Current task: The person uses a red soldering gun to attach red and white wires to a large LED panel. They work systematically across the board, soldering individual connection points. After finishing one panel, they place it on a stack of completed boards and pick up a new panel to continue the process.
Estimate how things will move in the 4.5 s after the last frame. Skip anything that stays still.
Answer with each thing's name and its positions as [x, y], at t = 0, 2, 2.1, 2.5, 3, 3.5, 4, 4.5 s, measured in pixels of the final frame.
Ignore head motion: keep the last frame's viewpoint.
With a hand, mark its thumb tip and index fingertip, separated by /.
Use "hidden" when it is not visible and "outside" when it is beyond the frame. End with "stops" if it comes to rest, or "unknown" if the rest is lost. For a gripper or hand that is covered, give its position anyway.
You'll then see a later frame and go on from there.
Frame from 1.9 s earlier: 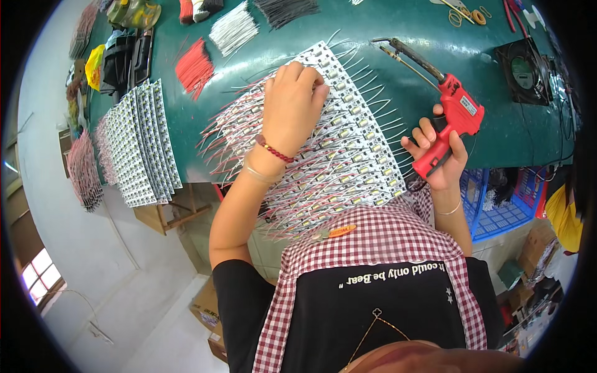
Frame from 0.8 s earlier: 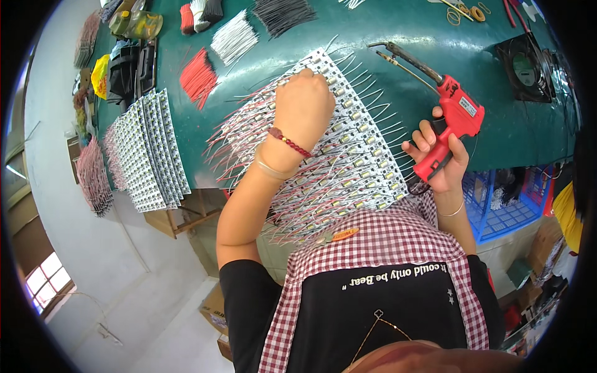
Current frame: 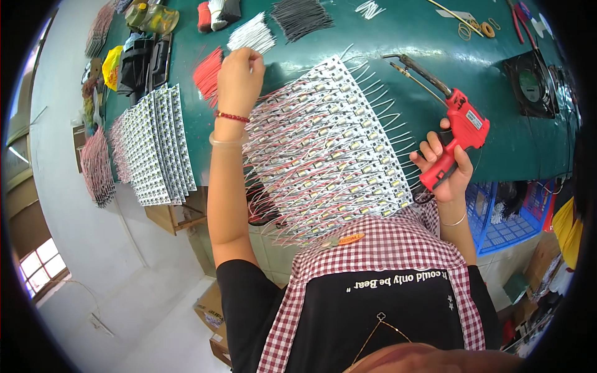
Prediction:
red soldering gun: [464, 124] [498, 114] [501, 111] [528, 112] [501, 126] [488, 183] [509, 124] [553, 144]
small bunch of red wires: hidden [234, 71] [240, 73] [241, 68] [429, 153] hidden hidden hidden
silver solder wire: hidden hidden hidden hidden hidden hidden [536, 202] [551, 206]
left hand: [258, 61]/[258, 61] [230, 67]/[241, 63] [231, 68]/[242, 62] [242, 69]/[251, 63] [439, 177]/[437, 152] [443, 235]/[442, 215] [468, 196]/[464, 179] [491, 223]/[494, 196]
right hand: [462, 147]/[444, 122] [489, 144]/[475, 109] [492, 143]/[477, 106] [520, 139]/[505, 97] [507, 152]/[474, 122] [492, 203]/[491, 191] unknown

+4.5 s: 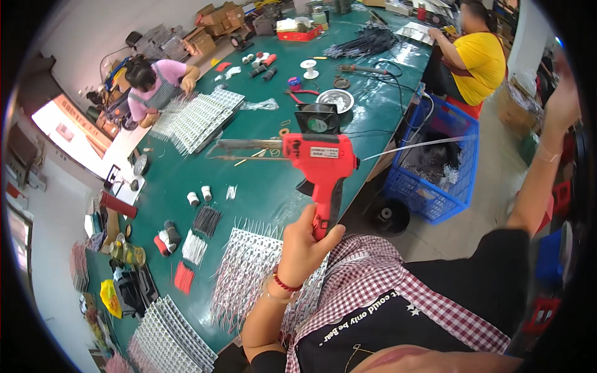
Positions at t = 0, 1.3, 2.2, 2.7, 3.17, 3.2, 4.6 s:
red soldering gun: [320, 159] [281, 209] [282, 206] [305, 187] [303, 191] [303, 192] [289, 210]
small bunch of red wires: hidden [287, 239] [282, 235] [306, 214] [301, 218] [300, 219] [288, 234]
left hand: [340, 229]/[325, 220] [290, 242]/[290, 244] [286, 240]/[287, 238] [310, 216]/[309, 211] [306, 221]/[307, 219] [306, 221]/[306, 219] [289, 237]/[287, 237]
right hand: [558, 71]/[552, 58] [283, 236]/[284, 223] [282, 231]/[283, 224] [302, 209]/[305, 201] [301, 216]/[303, 209] [301, 216]/[302, 209] [292, 232]/[288, 218]

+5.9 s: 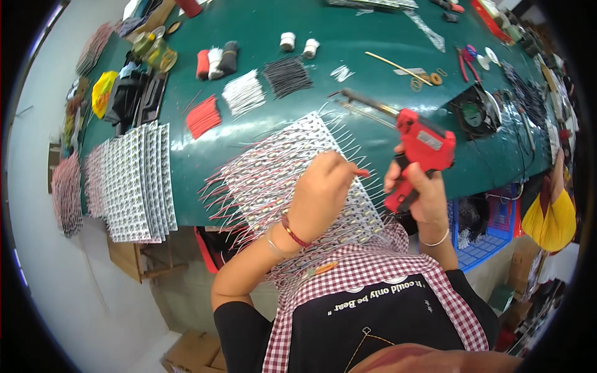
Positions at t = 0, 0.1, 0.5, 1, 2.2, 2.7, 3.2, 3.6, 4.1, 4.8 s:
red soldering gun: [422, 145] [425, 133] [389, 134] [386, 143] [380, 151] [391, 140] [402, 133] [404, 132] [404, 132] [386, 137]
small bunch of red wires: [359, 173] [317, 152] [305, 132] [307, 132] [307, 132] [308, 132] [277, 112] [301, 119] [297, 114] [293, 123]
left hand: [350, 175]/[357, 170] [308, 156]/[313, 152] [291, 137]/[303, 127] [294, 137]/[304, 125] [294, 135]/[303, 126] [296, 135]/[303, 127] [269, 116]/[273, 108] [296, 123]/[294, 120] [292, 120]/[287, 117] [287, 125]/[297, 116]
right hand: [413, 164]/[400, 147] [417, 149]/[402, 137] [380, 151]/[373, 146] [374, 162]/[373, 160] [366, 172]/[371, 170] [378, 160]/[377, 159] [390, 151]/[384, 141] [392, 150]/[386, 142] [392, 150]/[385, 141] [375, 155]/[371, 148]

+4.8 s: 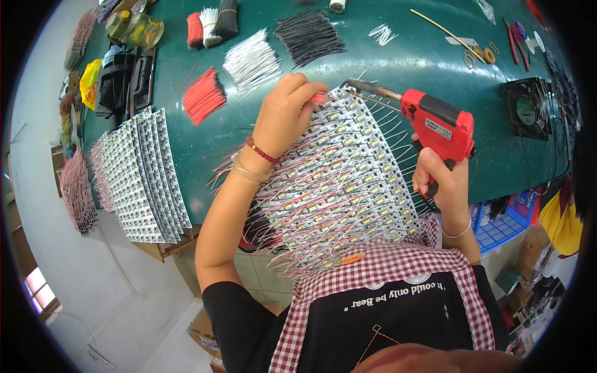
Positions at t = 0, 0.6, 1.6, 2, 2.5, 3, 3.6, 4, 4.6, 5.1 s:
red soldering gun: [437, 125] [430, 125] [437, 129] [471, 142] [447, 171] [448, 176] [463, 160] [458, 175] [456, 168] [448, 138]
small bunch of red wires: [319, 97] [321, 99] [323, 100] [310, 96] [406, 194] [410, 192] [411, 190] [417, 193] [408, 189] [339, 114]
left hand: [311, 98]/[324, 88] [311, 101]/[325, 93] [319, 100]/[329, 92] [301, 107]/[306, 102] [398, 199]/[396, 194] [398, 196]/[405, 189] [398, 195]/[405, 188] [406, 198]/[407, 194] [393, 191]/[401, 185] [325, 122]/[338, 110]
right hand: [424, 148]/[416, 135] [416, 151]/[414, 144] [420, 153]/[415, 141] [442, 169]/[444, 142] [409, 199]/[415, 188] [414, 198]/[421, 185] [426, 191]/[432, 159] [417, 201]/[428, 168] [419, 192]/[424, 180] [431, 162]/[428, 154]

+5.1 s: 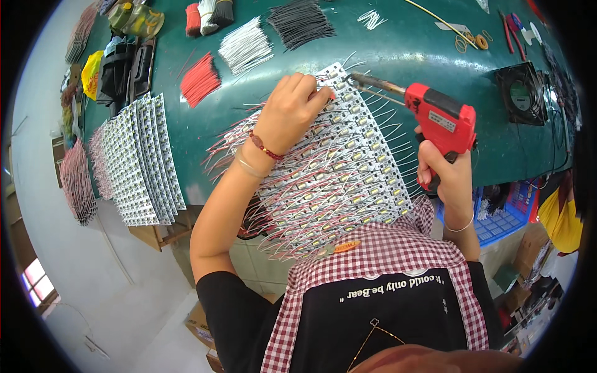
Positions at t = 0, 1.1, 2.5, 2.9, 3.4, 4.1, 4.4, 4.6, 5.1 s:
red soldering gun: [439, 117] [437, 131] [447, 163] [437, 169] [439, 171] [441, 170] [435, 171] [434, 171] [448, 172]
small bunch of red wires: [331, 95] [336, 97] [351, 119] stops
left hand: [317, 103]/[329, 91] [324, 102]/[331, 92] [337, 127]/[344, 115] [337, 130]/[346, 118] [336, 127]/[349, 117] [334, 126]/[346, 116] stops
right hand: [423, 142]/[420, 134] [414, 156]/[418, 152] [420, 184]/[425, 179] [415, 190]/[420, 183] [415, 190]/[417, 186] [416, 191]/[420, 188] [415, 190]/[416, 185] [412, 193]/[416, 185] [425, 191]/[426, 173]

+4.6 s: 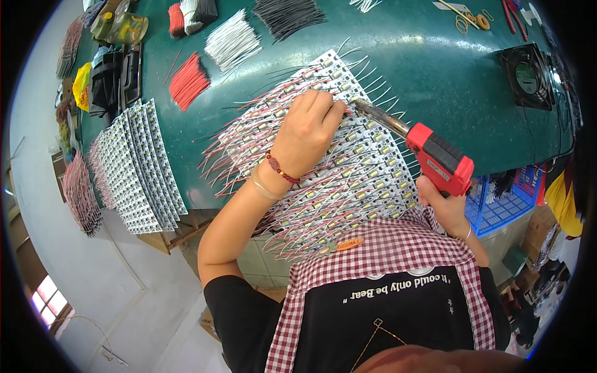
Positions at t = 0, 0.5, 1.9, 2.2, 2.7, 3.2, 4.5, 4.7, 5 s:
red soldering gun: [438, 159] [453, 160] [457, 177] [449, 184] [457, 178] [438, 185] [447, 177] [447, 178] [443, 183]
small bunch of red wires: [347, 110] [346, 110] [359, 127] [363, 133] [390, 172] [403, 196] [358, 131] stops
left hand: [331, 116]/[342, 106] [334, 117]/[340, 106] [346, 135]/[351, 122] [346, 139]/[359, 128] [376, 172]/[384, 168] [395, 201]/[397, 195] [339, 137]/[357, 127] stops
right hand: [416, 183]/[420, 175] [429, 181]/[430, 161] [432, 195]/[432, 173] [427, 203]/[427, 183] [416, 204]/[418, 183] [406, 200]/[418, 170] [424, 200]/[425, 183] [422, 203]/[424, 185] [422, 200]/[424, 193]

